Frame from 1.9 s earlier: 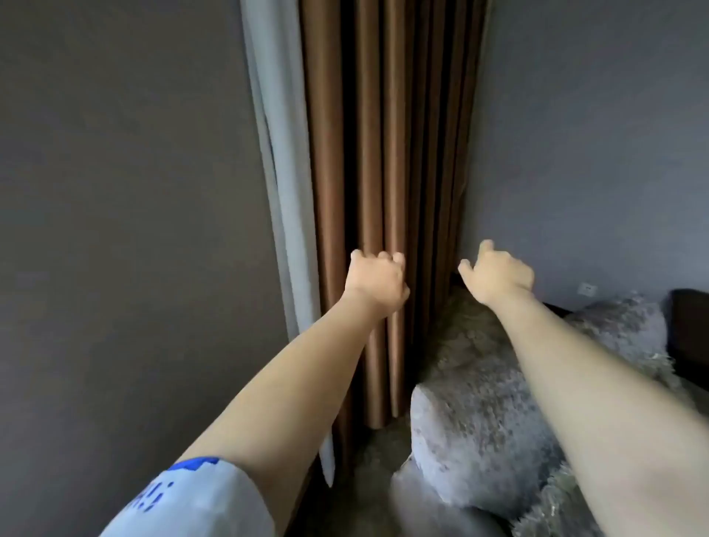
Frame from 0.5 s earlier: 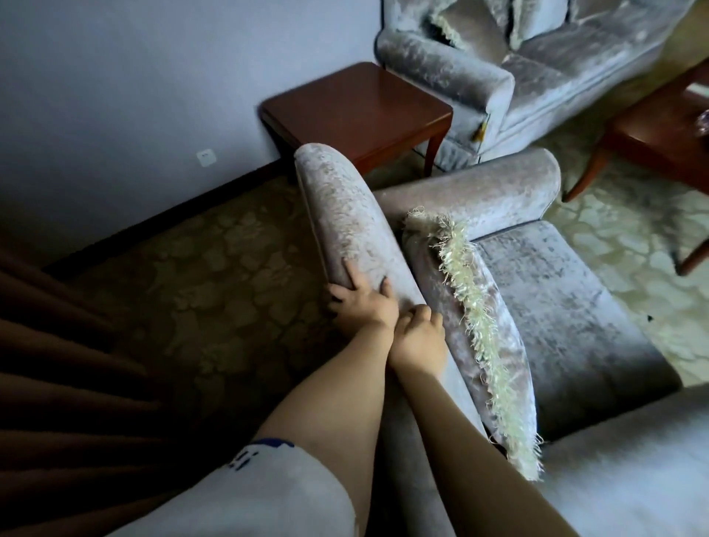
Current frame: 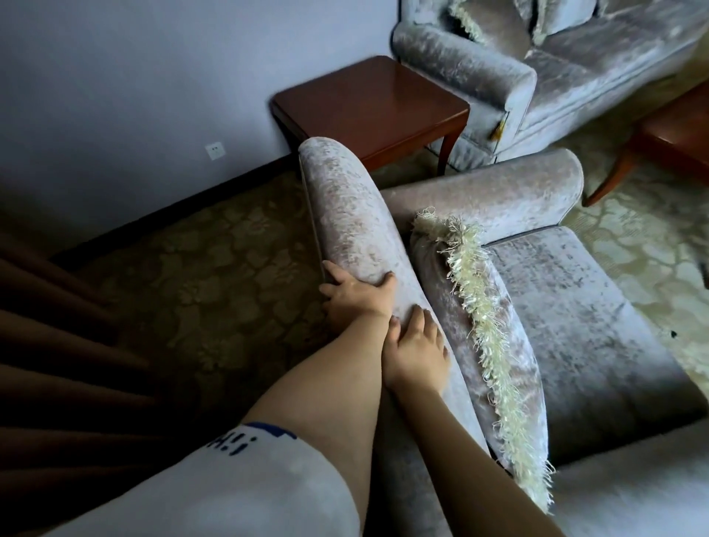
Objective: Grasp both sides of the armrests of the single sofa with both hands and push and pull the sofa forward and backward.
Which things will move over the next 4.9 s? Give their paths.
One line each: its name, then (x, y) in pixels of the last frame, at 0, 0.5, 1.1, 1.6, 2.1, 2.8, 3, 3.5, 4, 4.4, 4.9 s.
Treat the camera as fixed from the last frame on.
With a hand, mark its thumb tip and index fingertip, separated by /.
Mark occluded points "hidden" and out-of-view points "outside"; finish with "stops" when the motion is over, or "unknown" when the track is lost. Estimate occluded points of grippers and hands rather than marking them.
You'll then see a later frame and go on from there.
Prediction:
grey velvet armchair: (521, 343) (536, 340) (559, 389) (543, 367) (500, 312) (495, 296) (513, 291) (513, 299) (545, 298) (545, 296) (548, 291)
left hand: (391, 274)/(323, 263) (393, 275)/(331, 263) (463, 331)/(388, 318) (370, 268)/(317, 268) (333, 221)/(291, 219) (355, 179)/(328, 165) (364, 172)/(343, 173) (362, 168)/(345, 168) (390, 174)/(371, 175) (390, 174)/(368, 180) (397, 176)/(381, 185)
right hand: (396, 319)/(420, 304) (406, 322)/(431, 305) (488, 372)/(502, 363) (386, 289)/(419, 262) (335, 245)/(382, 206) (323, 220)/(382, 199) (330, 225)/(387, 199) (337, 228)/(392, 195) (374, 242)/(426, 201) (363, 228)/(414, 191) (371, 217)/(417, 186)

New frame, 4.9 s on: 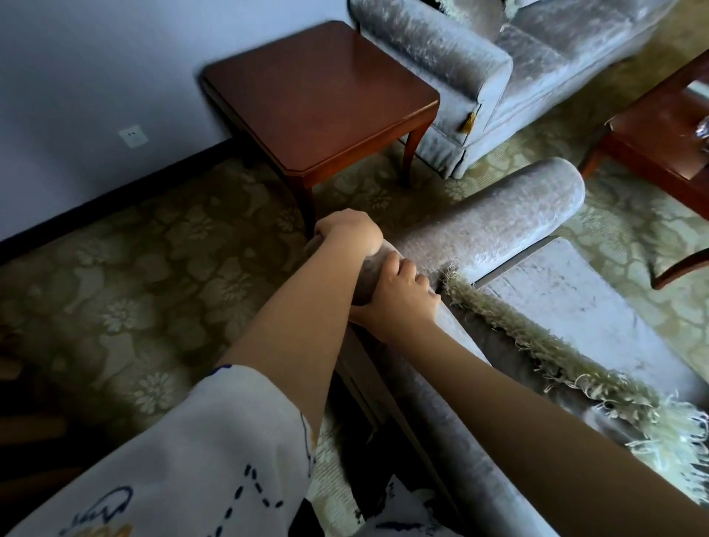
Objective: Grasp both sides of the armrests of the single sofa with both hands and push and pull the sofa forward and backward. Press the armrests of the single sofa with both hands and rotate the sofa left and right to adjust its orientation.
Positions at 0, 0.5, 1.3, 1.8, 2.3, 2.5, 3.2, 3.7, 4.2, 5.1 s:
grey velvet armchair: (537, 360) (524, 334) (522, 347) (550, 404) (600, 472) (610, 470) outside outside outside (680, 526)
left hand: (366, 231)/(346, 242) (361, 202)/(347, 218) (350, 207)/(346, 208) (383, 235)/(373, 216) outside/(586, 473) outside outside outside outside outside
right hand: (333, 307)/(392, 255) (339, 277)/(394, 239) (338, 268)/(387, 246) (386, 261)/(401, 265) (595, 530)/outside outside outside outside outside outside

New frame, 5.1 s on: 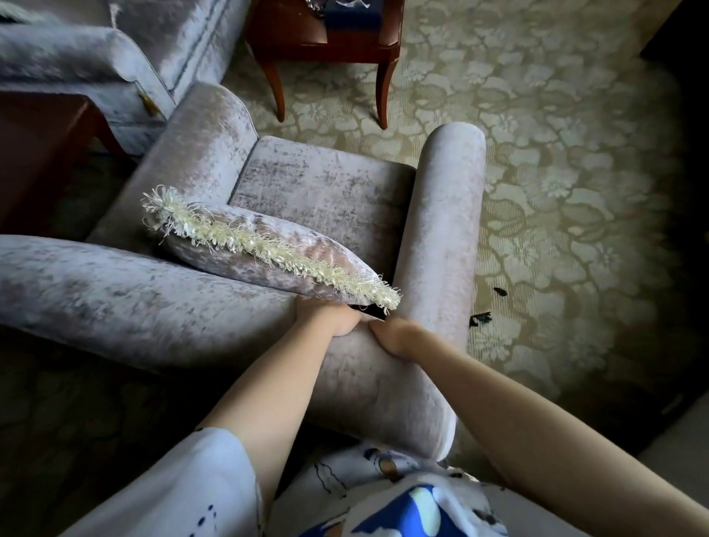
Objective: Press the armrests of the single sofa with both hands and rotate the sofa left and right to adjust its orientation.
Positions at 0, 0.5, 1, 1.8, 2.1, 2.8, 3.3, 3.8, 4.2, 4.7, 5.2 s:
grey velvet armchair: (288, 255) (297, 247) (307, 240) (290, 262) (269, 281) (191, 248) (219, 215) (222, 199) (210, 219) (215, 233) (264, 230)
left hand: (366, 306)/(344, 292) (398, 316)/(362, 306) (409, 290)/(398, 293) (402, 292)/(386, 279) (264, 289)/(258, 256) (70, 253)/(64, 236) (101, 235)/(89, 249) (101, 211)/(99, 222) (91, 214)/(95, 211) (87, 234)/(92, 216) (237, 245)/(222, 230)
right hand: (370, 318)/(384, 321) (372, 317)/(373, 325) (417, 288)/(431, 296) (408, 307)/(413, 305) (277, 289)/(295, 297) (86, 250)/(126, 256) (109, 241)/(137, 247) (107, 214)/(140, 223) (121, 213)/(158, 221) (116, 232)/(156, 237) (241, 256)/(270, 261)

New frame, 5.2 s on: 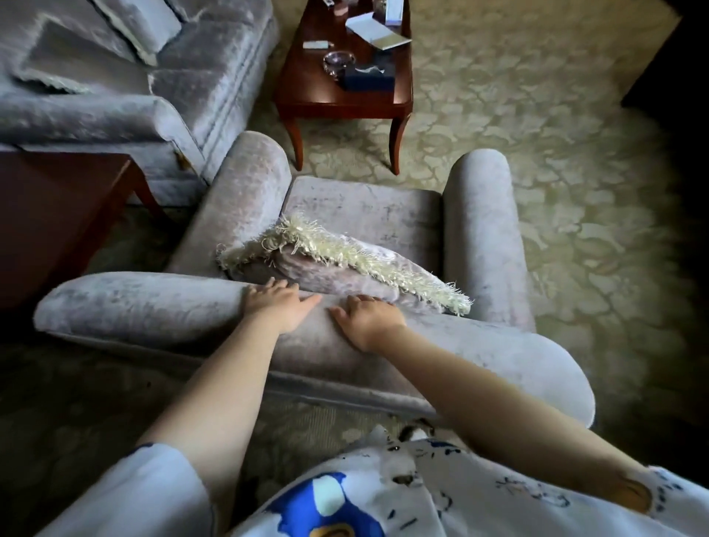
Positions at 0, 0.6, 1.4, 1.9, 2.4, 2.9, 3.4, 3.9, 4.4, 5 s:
grey velvet armchair: (343, 277) (366, 279) (367, 273) (377, 254) (393, 250) (345, 250) (301, 251) (292, 222) (287, 237) (319, 256)
left hand: (320, 292)/(296, 278) (419, 322)/(391, 294) (409, 300)/(377, 284) (447, 270)/(416, 267) (388, 269)/(362, 264) (234, 286)/(215, 268) (163, 293)/(159, 272) (157, 252)/(160, 254) (152, 258)/(147, 255) (267, 276)/(255, 255)
right hand: (332, 303)/(349, 306) (429, 310)/(446, 313) (411, 299)/(414, 306) (451, 277)/(458, 286) (392, 270)/(391, 277) (245, 281)/(259, 278) (168, 282)/(191, 280) (173, 255)/(175, 259) (164, 250)/(188, 258) (279, 266)/(291, 272)

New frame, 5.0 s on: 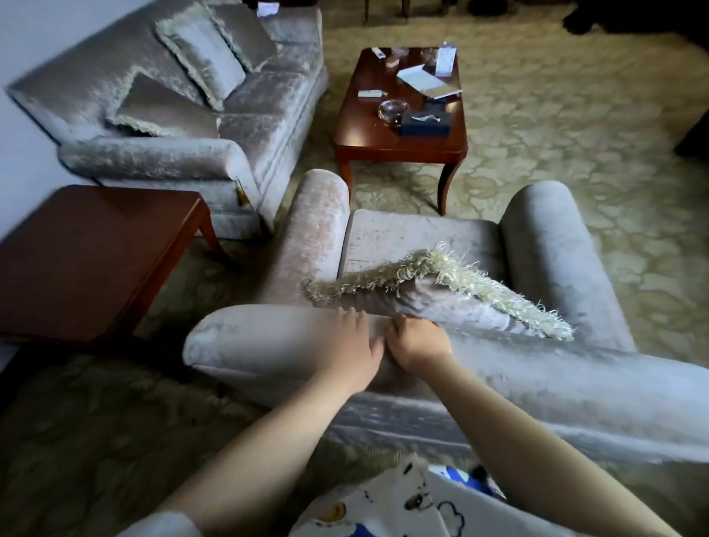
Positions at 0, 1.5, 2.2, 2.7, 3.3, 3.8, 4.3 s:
grey velvet armchair: (432, 316) (487, 293) (493, 301) (488, 299) (472, 295) (469, 299) (484, 295)
left hand: (380, 335)/(361, 309) (572, 339)/(550, 343) (599, 337)/(556, 327) (614, 344)/(571, 329) (592, 337)/(549, 329) (569, 333)/(530, 323) (557, 332)/(513, 325)
right hand: (390, 324)/(396, 329) (604, 341)/(596, 349) (626, 338)/(624, 347) (629, 335)/(634, 344) (599, 341)/(605, 348) (594, 333)/(605, 340) (599, 334)/(598, 339)

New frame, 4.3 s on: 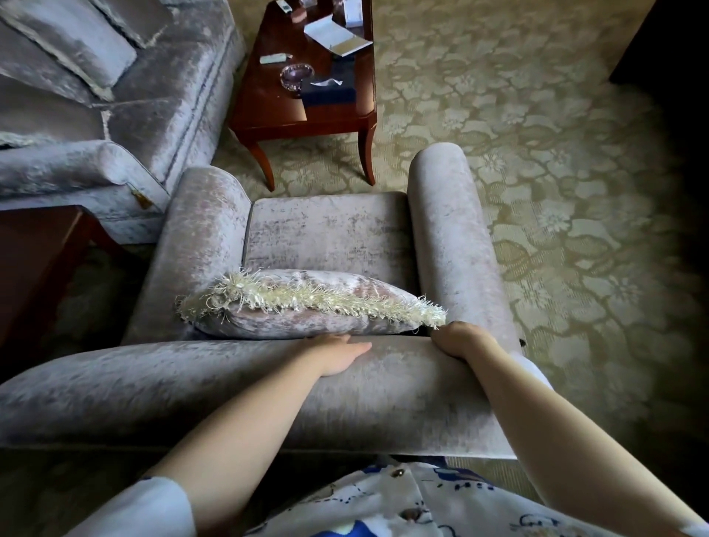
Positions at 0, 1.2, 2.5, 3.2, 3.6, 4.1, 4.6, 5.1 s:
grey velvet armchair: (316, 304) (337, 298) (319, 300) (328, 298) (284, 315) (242, 324) (203, 286) (194, 300)
left hand: (372, 342)/(349, 332) (418, 325)/(384, 323) (389, 322)/(359, 313) (356, 326)/(345, 335) (203, 350)/(184, 333) (123, 383)/(99, 356) (88, 338)/(86, 335) (90, 344)/(83, 338)
right hand: (435, 329)/(446, 329) (443, 331)/(452, 340) (449, 312)/(459, 311) (412, 325)/(419, 322) (313, 323)/(321, 316) (142, 359)/(179, 342) (109, 343)/(140, 343) (103, 346)/(134, 346)

